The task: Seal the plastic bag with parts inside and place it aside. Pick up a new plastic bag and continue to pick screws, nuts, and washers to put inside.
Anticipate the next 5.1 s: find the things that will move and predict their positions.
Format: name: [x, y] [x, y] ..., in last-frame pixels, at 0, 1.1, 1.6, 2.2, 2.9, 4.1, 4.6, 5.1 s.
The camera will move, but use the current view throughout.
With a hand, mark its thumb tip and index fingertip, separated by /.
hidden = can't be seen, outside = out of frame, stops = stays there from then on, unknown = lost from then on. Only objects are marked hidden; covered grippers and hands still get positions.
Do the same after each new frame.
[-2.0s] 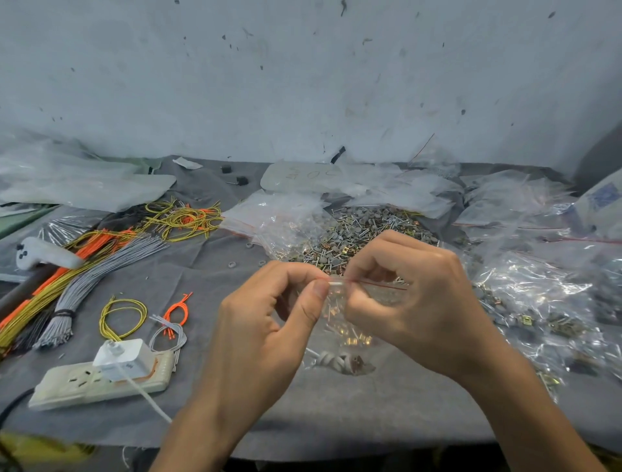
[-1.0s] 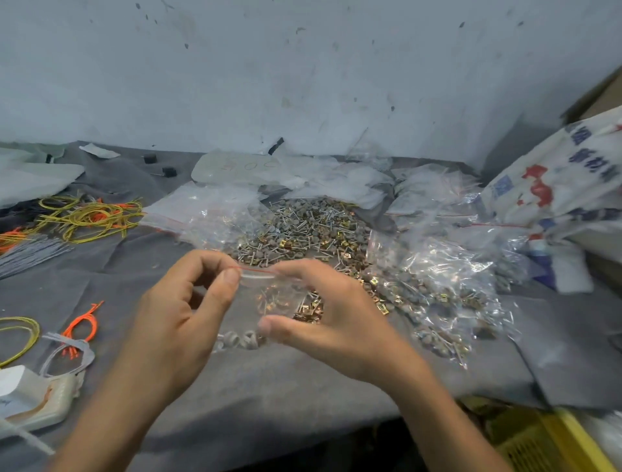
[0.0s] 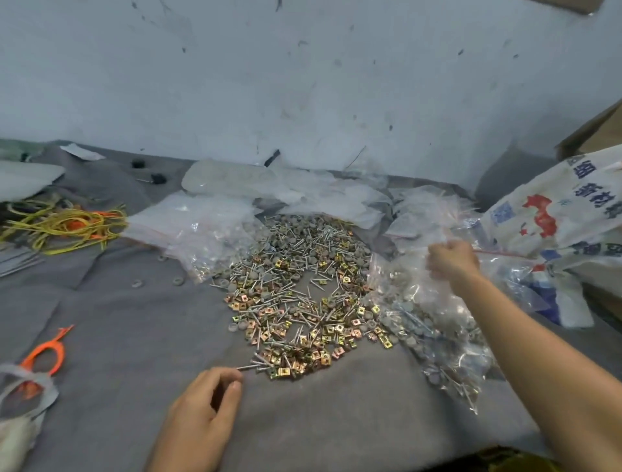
clear zip bag filled with hardware: [428, 297] [434, 277] stops
small clear zip bag: hidden [182, 247] [178, 273] [244, 333] [211, 358] [171, 340] [165, 344] [162, 342]
silver screw: hidden [244, 367] [244, 367] [244, 367] [244, 367] [244, 367] [234, 349] hidden
left hand: [241, 387]/[247, 385] [171, 254]/[173, 257] [171, 278]/[167, 279] [279, 349]/[267, 349] [223, 394]/[238, 365] [199, 356]/[210, 332] [194, 361]/[205, 325] [186, 357]/[197, 324]
right hand: [432, 251]/[431, 255] [319, 392]/[318, 374] [315, 380]/[312, 370] [247, 374]/[263, 348] [219, 399]/[208, 380] [251, 352]/[249, 348] [238, 349]/[243, 349] [200, 354]/[199, 346]

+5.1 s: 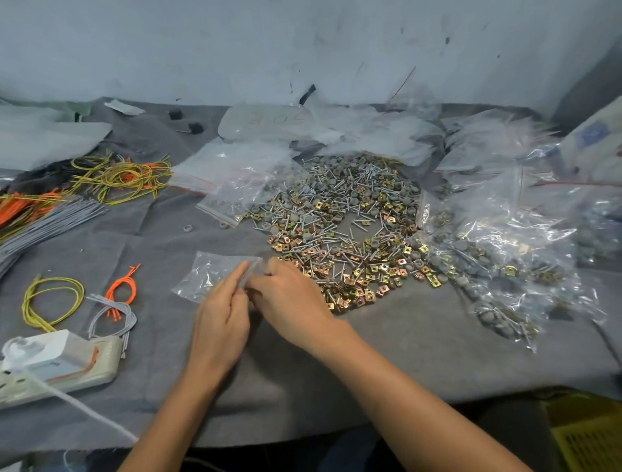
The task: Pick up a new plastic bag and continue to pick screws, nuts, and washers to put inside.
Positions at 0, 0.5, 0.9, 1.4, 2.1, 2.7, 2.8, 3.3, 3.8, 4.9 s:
right hand: [252, 288]/[250, 282] [329, 274]/[337, 281] [338, 274]/[336, 280] [280, 285]/[272, 284] [347, 252]/[335, 253] [356, 277]/[350, 275] [358, 279]/[355, 277] [309, 274]/[310, 276] [253, 286]/[257, 280] [349, 281]/[350, 279]

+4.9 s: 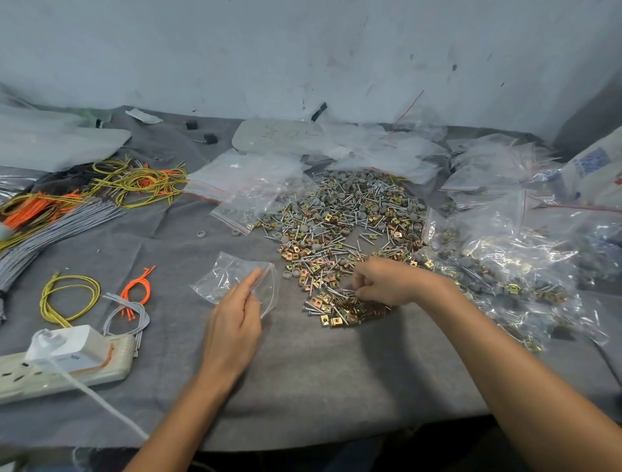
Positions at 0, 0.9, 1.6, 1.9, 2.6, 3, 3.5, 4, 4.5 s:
right hand: [356, 292]/[358, 290] [262, 291]/[265, 291] [356, 299]/[354, 296] [342, 279]/[343, 282] [269, 287]/[273, 289] [341, 262]/[342, 245] [363, 261]/[352, 260] [343, 268]/[347, 275] [269, 292]/[270, 290]

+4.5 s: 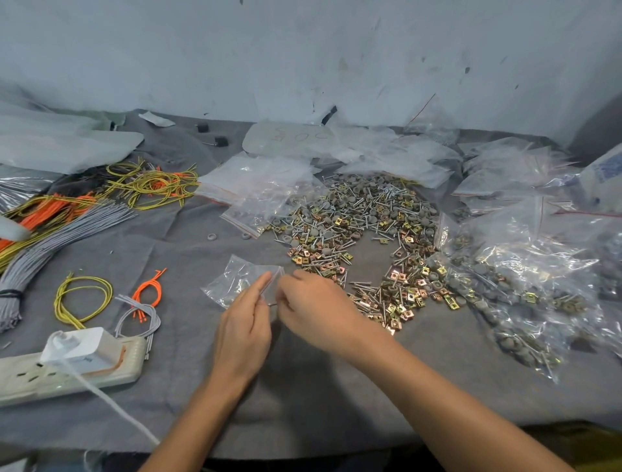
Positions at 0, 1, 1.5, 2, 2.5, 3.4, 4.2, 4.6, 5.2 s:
right hand: [280, 297]/[281, 294] [343, 275]/[339, 277] [338, 290]/[342, 292] [267, 296]/[265, 292] [302, 272]/[301, 272] [271, 301]/[262, 290] [299, 269]/[304, 271] [268, 296]/[268, 289] [367, 247]/[361, 249]

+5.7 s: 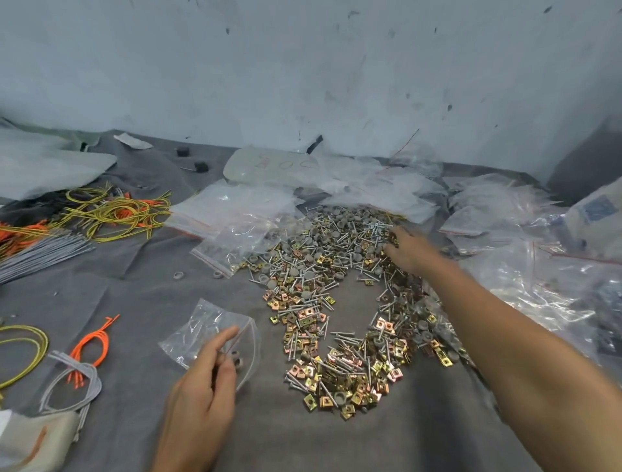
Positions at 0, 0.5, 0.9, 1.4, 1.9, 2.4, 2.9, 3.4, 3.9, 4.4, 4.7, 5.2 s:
right hand: [383, 246]/[392, 230] [358, 290]/[356, 271] [384, 268]/[375, 269] [381, 297]/[378, 292] [327, 329]/[322, 325] [243, 357]/[239, 352] [369, 296]/[363, 296] [389, 304]/[379, 298] [329, 315]/[328, 317] [237, 360]/[232, 351] [289, 326]/[289, 330] [383, 312]/[387, 321]

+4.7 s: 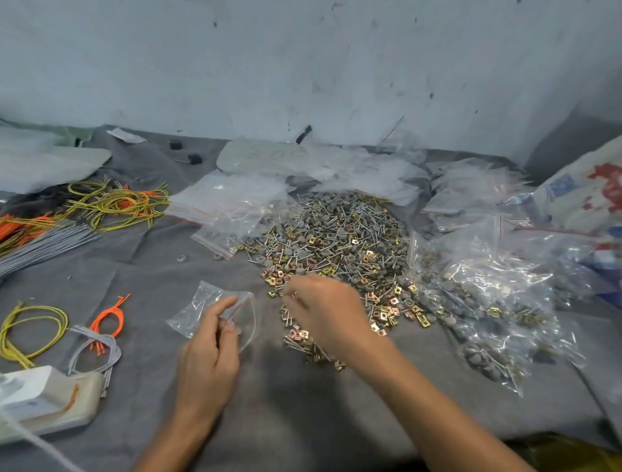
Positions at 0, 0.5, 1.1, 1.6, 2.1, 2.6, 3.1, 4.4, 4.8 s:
brass square clip nuts: hidden hidden hidden hidden hidden hidden hidden [314, 301] [304, 309]
right hand: [286, 293]/[286, 298] [370, 283]/[373, 291] [249, 328]/[254, 329] [242, 327]/[251, 329] [360, 301]/[353, 296] [309, 338]/[306, 336] [301, 330]/[303, 328] [317, 309]/[309, 296] [300, 318]/[297, 304]

